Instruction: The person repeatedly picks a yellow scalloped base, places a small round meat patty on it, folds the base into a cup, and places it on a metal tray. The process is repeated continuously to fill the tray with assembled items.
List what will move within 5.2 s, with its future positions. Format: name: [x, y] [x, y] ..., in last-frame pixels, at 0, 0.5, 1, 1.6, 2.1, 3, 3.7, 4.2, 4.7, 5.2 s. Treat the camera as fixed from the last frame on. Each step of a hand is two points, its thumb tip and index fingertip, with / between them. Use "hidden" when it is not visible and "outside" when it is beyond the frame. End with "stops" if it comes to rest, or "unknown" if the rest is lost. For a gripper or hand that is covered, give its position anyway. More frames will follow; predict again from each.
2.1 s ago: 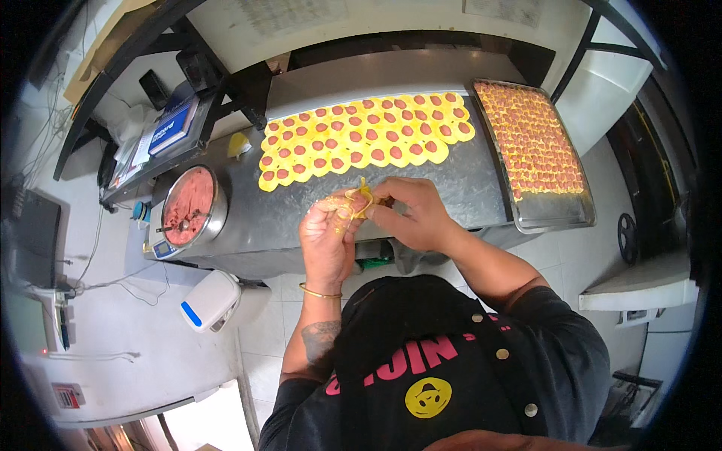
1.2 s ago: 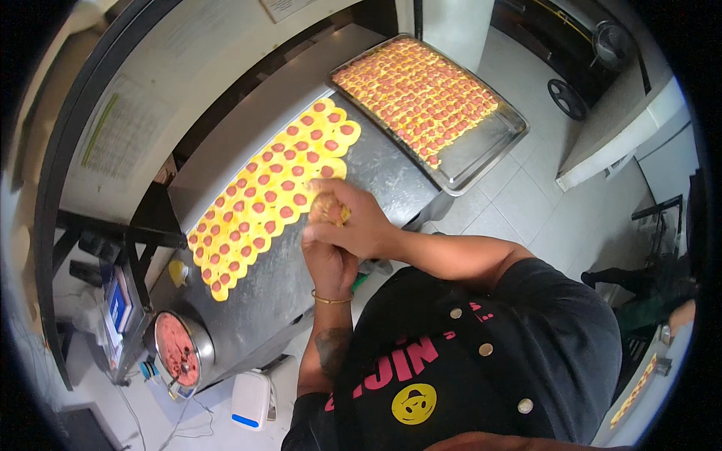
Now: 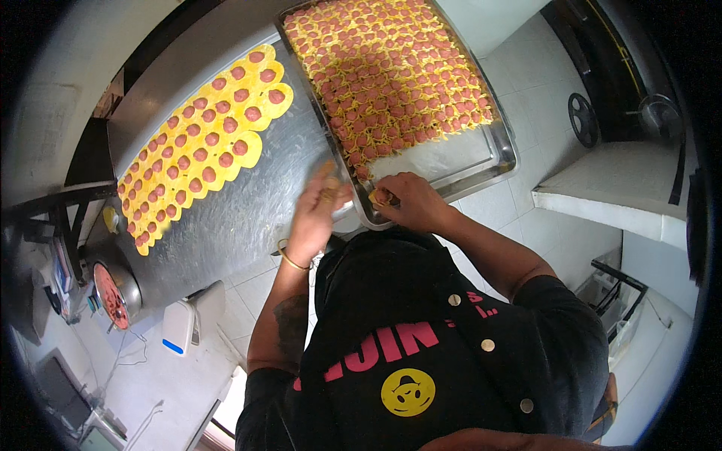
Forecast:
yellow wrapper with meat filling: [381, 196] [367, 184] [368, 186] hidden hidden [369, 186] stops
yellow wrapper with meat filling: [142, 245] [142, 245] [142, 245] [142, 245] [146, 250] [183, 274] [226, 332] [204, 401] [202, 419] [213, 411]
left hand: [333, 182]/[335, 165] [276, 231]/[274, 215] [237, 254]/[236, 241] [172, 277]/[174, 270] [177, 272]/[173, 265] [176, 268]/[172, 242] [211, 332]/[209, 321] [203, 398]/[193, 391] [198, 406]/[191, 403] [211, 398]/[207, 393]
right hand: [378, 207]/[380, 193] [372, 192]/[378, 183] [368, 191]/[371, 175] [193, 249]/[194, 244] [158, 253]/[159, 245] [199, 268]/[188, 257] [247, 317]/[233, 303] [201, 386]/[196, 382] [212, 417]/[211, 412] [226, 403]/[235, 402]

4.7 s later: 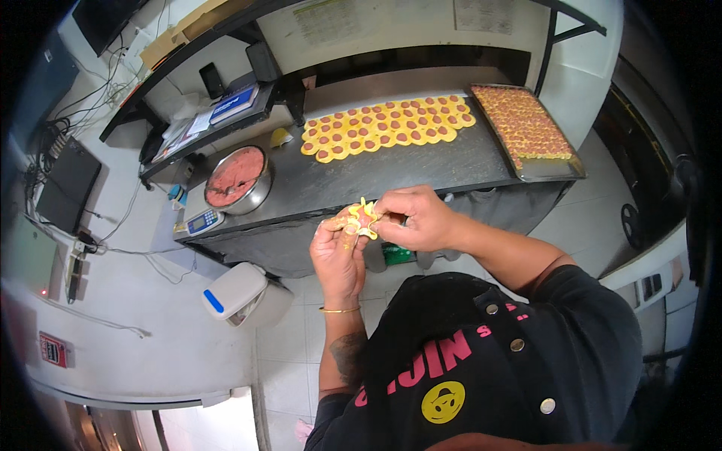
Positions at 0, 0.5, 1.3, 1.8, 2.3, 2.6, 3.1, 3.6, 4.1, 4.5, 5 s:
yellow wrapper with meat filling: [362, 219] [404, 202] [508, 182] [532, 180] [530, 171] [531, 176] [519, 179] [517, 183] [516, 180] [518, 176] [520, 172]
left hand: [350, 224]/[346, 214] [392, 209]/[389, 205] [495, 185]/[501, 184] [515, 184]/[520, 182] [501, 160]/[513, 174] [520, 168]/[512, 170] [511, 169]/[509, 144] [487, 177]/[483, 157] [468, 191]/[459, 171] [434, 192]/[426, 183] [435, 175]/[437, 174]
right hand: [376, 228]/[383, 219] [412, 217]/[427, 216] [488, 181]/[498, 169] [517, 181]/[524, 176] [520, 180]/[520, 169] [533, 186]/[530, 177] [519, 184]/[520, 182] [521, 186]/[524, 184] [516, 182]/[511, 169] [505, 168]/[507, 165] [447, 152]/[447, 149]

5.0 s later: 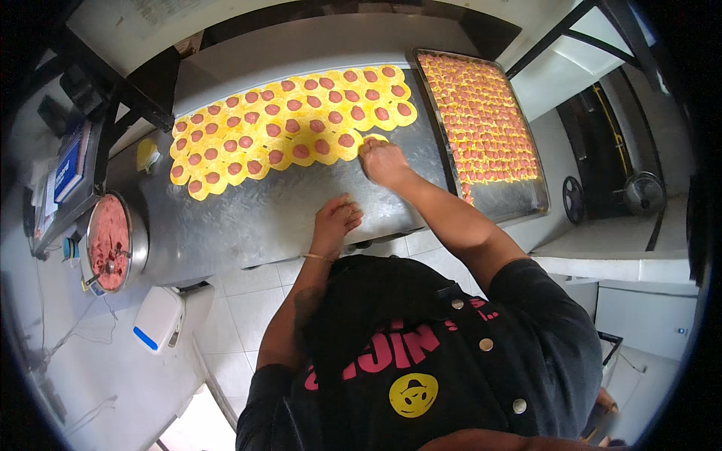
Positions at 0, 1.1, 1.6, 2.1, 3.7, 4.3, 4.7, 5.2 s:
yellow wrapper with meat filling: [373, 143] [424, 207] [468, 228] [497, 234] [495, 227] [477, 275] [505, 260] [493, 210]
left hand: [347, 206]/[350, 198] [397, 203]/[400, 193] [429, 222]/[428, 205] [446, 223]/[445, 208] [453, 225]/[463, 224] [421, 252]/[446, 249] [445, 241]/[458, 236] [475, 242]/[465, 217]
right hand: [367, 159]/[368, 152] [421, 197]/[411, 201] [458, 227]/[448, 218] [479, 233]/[476, 224] [457, 234]/[472, 211] [441, 282]/[442, 269] [470, 274]/[474, 251] [477, 216]/[479, 209]

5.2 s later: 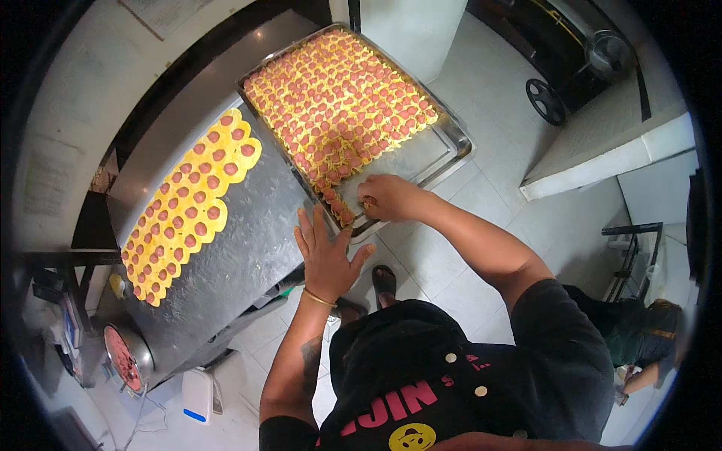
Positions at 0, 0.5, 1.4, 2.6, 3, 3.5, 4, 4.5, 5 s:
yellow wrapper with meat filling: [368, 203] [360, 216] [364, 219] hidden hidden hidden hidden hidden hidden
yellow wrapper with meat filling: [215, 213] [215, 213] [215, 213] [229, 262] [222, 249] [231, 266] [261, 268] [233, 269] [227, 273]
left hand: [370, 248]/[349, 225] [372, 243]/[347, 215] [281, 301]/[260, 293] [226, 261]/[229, 250] [208, 253]/[210, 240] [222, 271]/[224, 262] [245, 280]/[242, 269] [226, 285]/[219, 280] [221, 287]/[216, 279]
right hand: [371, 212]/[371, 202] [372, 217]/[360, 207] [376, 209]/[370, 206] [248, 259]/[248, 251] [224, 242]/[222, 234] [236, 259]/[230, 254] [277, 261]/[268, 254] [242, 252]/[237, 251] [238, 274]/[246, 266]

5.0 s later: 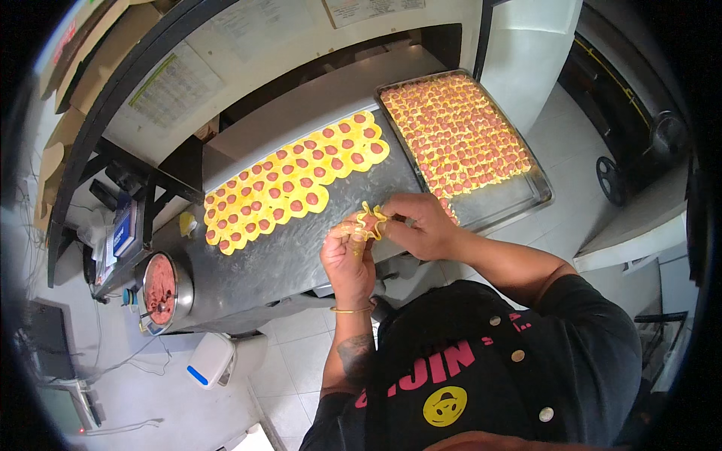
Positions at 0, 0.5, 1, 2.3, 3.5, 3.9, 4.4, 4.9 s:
yellow wrapper with meat filling: [370, 222] [369, 215] [413, 212] [461, 222] [456, 207] hidden hidden hidden
yellow wrapper with meat filling: [315, 198] [315, 198] [315, 198] [315, 198] [315, 198] [315, 198] [311, 198] [304, 226]
left hand: [360, 232]/[356, 224] [356, 223]/[357, 220] [398, 218]/[405, 208] [416, 201]/[436, 206] [357, 261]/[360, 254] [308, 252]/[315, 246] [325, 242]/[331, 235] [321, 228]/[326, 220]
right hand: [382, 225]/[390, 222] [382, 234]/[384, 207] [391, 222]/[396, 190] [457, 238]/[460, 200] [454, 213]/[460, 207] [390, 215]/[390, 209] [326, 212]/[328, 208] [324, 228]/[321, 221]

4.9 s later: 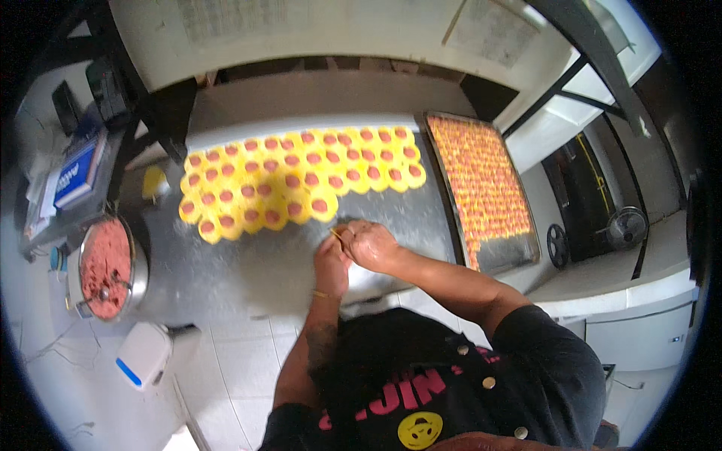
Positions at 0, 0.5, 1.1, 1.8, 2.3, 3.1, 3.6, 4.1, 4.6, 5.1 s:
yellow wrapper with meat filling: [337, 233] [389, 262] [464, 300] [418, 432] outside outside [465, 441] [516, 357] [518, 277] [502, 271]
left hand: [345, 237]/[349, 229] [362, 250]/[370, 237] [427, 291]/[429, 283] [375, 415]/[373, 401] outside [390, 444]/[389, 440] [419, 422]/[418, 421] [462, 354]/[462, 349] [478, 279]/[478, 268] [463, 278]/[464, 272]
right hand: [348, 238]/[346, 229] [396, 262]/[387, 251] [445, 293]/[441, 275] [412, 395]/[402, 388] outside [420, 432]/[413, 426] [442, 419]/[445, 410] [485, 352]/[492, 341] [480, 284]/[481, 249] [470, 280]/[473, 261]

